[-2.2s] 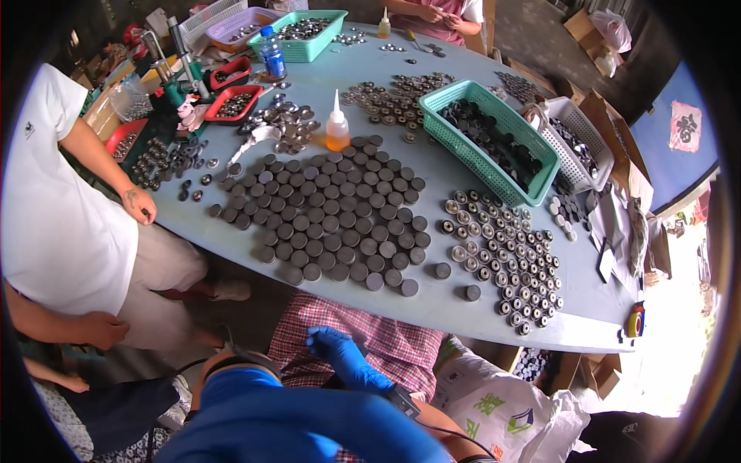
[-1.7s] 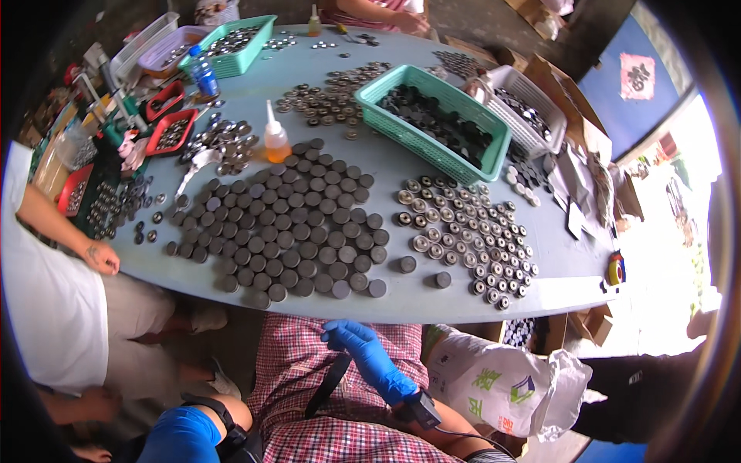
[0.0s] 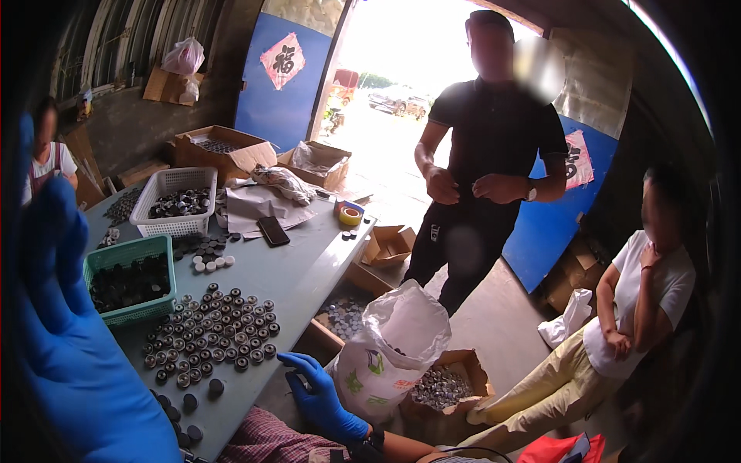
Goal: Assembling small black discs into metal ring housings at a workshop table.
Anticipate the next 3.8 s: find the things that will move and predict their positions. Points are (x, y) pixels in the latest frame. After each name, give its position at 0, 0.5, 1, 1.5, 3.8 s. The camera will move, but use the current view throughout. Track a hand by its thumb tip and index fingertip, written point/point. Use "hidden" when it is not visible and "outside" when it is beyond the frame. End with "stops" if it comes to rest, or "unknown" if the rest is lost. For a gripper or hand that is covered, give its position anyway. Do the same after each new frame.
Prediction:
right hand: (287, 376)/(281, 355) (336, 374)/(334, 359) (321, 378)/(317, 362) (311, 395)/(303, 381) (300, 398)/(290, 394)

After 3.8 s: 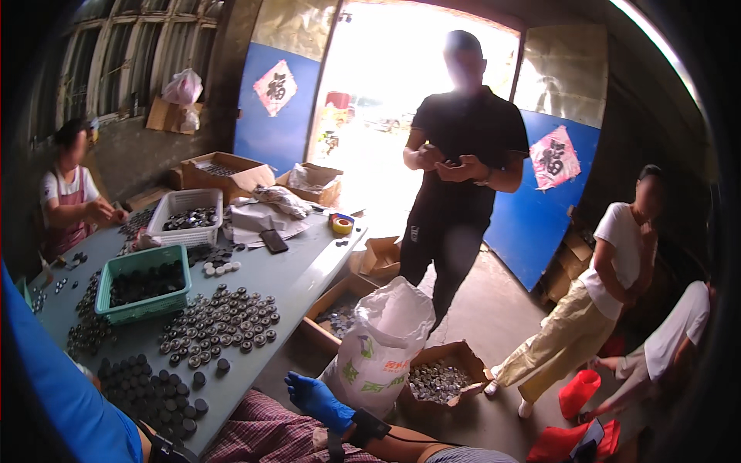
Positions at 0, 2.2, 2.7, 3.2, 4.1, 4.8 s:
right hand: (299, 377)/(290, 374) (294, 393)/(288, 390) (294, 390)/(286, 391) (272, 363)/(264, 357) (257, 372)/(245, 362) (238, 380)/(224, 371)

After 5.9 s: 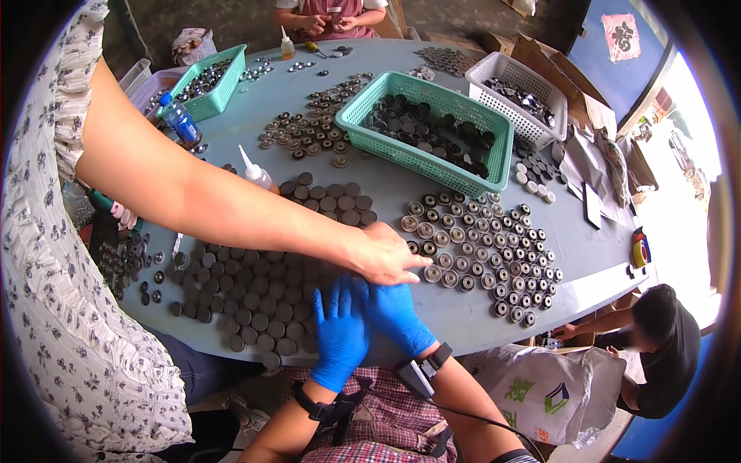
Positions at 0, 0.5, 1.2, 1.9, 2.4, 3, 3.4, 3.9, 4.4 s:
handful of black caps: hidden hidden hidden hidden (479, 119) (410, 301) (428, 305) (433, 308) (445, 320)
left hand: (367, 317)/(355, 282) (360, 341)/(349, 301) (344, 331)/(337, 298) (370, 318)/(378, 296) (372, 317)/(380, 296) (404, 331)/(402, 297) (418, 316)/(417, 284) (419, 301)/(419, 274) (437, 322)/(442, 292)
right hand: (358, 289)/(361, 265) (352, 265)/(371, 231) (324, 214)/(343, 185) (423, 165)/(426, 145) (465, 123)/(462, 122) (411, 300)/(410, 280) (438, 304)/(441, 276) (447, 300)/(450, 275) (463, 298)/(464, 273)

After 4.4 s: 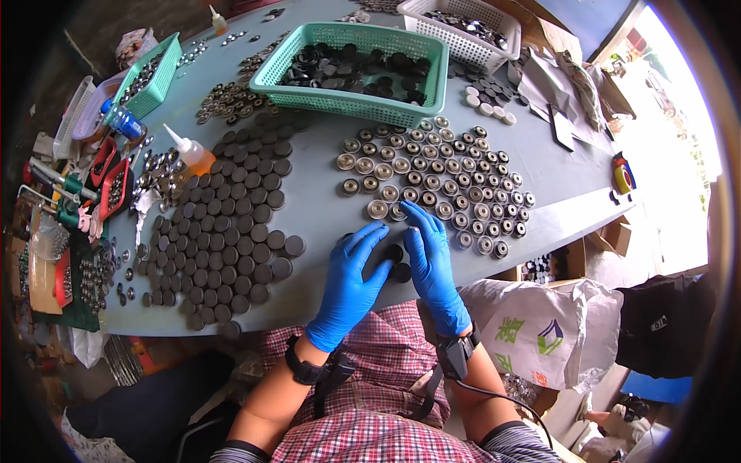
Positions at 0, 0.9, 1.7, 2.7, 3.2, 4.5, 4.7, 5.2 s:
black round cap: hidden (397, 271) (439, 214) (407, 217) (297, 208) stops
black round cap: hidden (378, 228) (378, 228) (378, 228) (378, 228) (334, 184) (326, 182) (296, 181)
left hand: (386, 263)/(384, 229) (399, 282)/(399, 254) (396, 271)/(411, 251) (367, 272)/(368, 251) (365, 267)/(361, 239) (360, 266)/(359, 241) stops
right hand: (409, 232)/(407, 204) (399, 276)/(405, 255) (440, 230)/(447, 211) (418, 222)/(419, 205) (380, 223)/(373, 208) (364, 194)/(358, 174) (361, 195)/(360, 180) (344, 191)/(344, 181)

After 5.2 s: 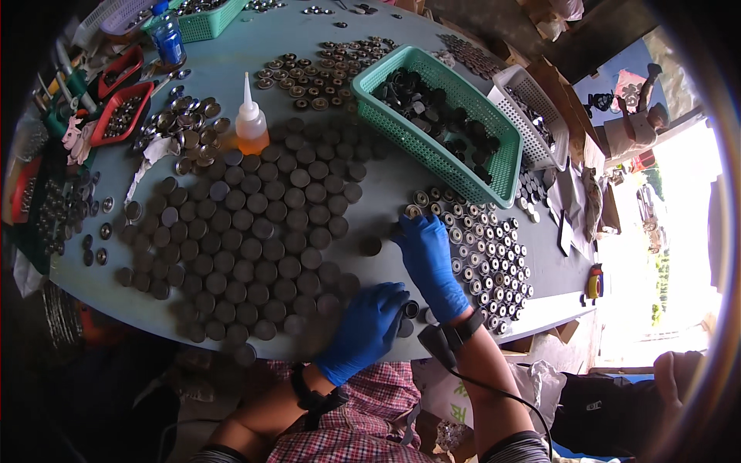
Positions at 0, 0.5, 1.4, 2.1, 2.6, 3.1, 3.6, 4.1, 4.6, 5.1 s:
black round cap: (397, 231) (355, 216) stops
black round cap: (410, 309) (404, 300) (406, 284) (415, 210) (408, 215) (375, 215) stops
black round cap: (430, 316) (430, 316) (430, 316) (430, 316) (430, 316) (430, 316) (438, 301) (435, 273) (426, 269) (381, 238)
left hand: (396, 316)/(406, 294) (387, 304)/(400, 278) (397, 311)/(404, 290) (397, 315)/(404, 298) (398, 311)/(404, 292) (387, 306)/(401, 289) stops
right hand: (395, 237)/(399, 227) (412, 310)/(415, 297) (410, 293)/(405, 281) (407, 222)/(415, 216) (405, 220)/(408, 216) (457, 259)/(455, 249) (441, 311)/(434, 287) (430, 281)/(432, 263) (422, 275)/(429, 266) (413, 216)/(420, 193)

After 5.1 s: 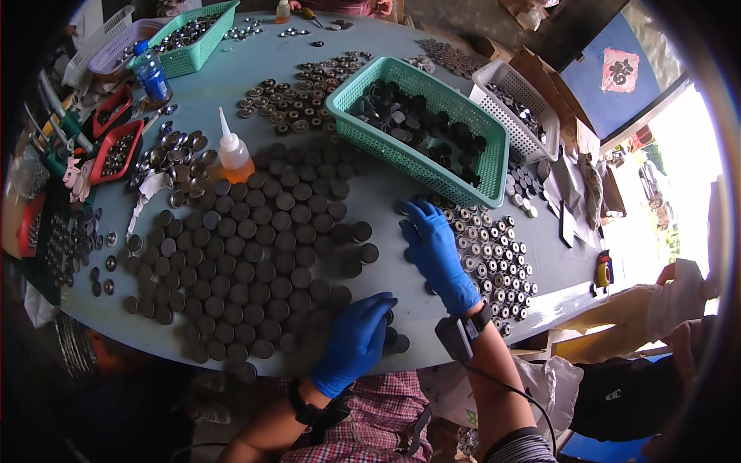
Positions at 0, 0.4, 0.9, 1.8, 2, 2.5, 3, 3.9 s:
black round cap: hidden (385, 316) (382, 316) (386, 266) (384, 266) (363, 267) stops
black round cap: (388, 336) (388, 336) (388, 336) hidden hidden (378, 315) (376, 308) (403, 242)
left hand: (381, 320)/(394, 301) (376, 319)/(391, 300) (371, 316)/(384, 295) (381, 324)/(398, 309) (381, 322)/(397, 307) (364, 312)/(369, 281) (367, 315)/(371, 286) (376, 319)/(382, 292)
right hand: (400, 228)/(404, 204) (395, 255)/(392, 220) (395, 354)/(404, 326) (403, 273)/(399, 262) (398, 273)/(396, 266) (389, 323)/(384, 310) (387, 321)/(383, 312) (409, 252)/(403, 243)

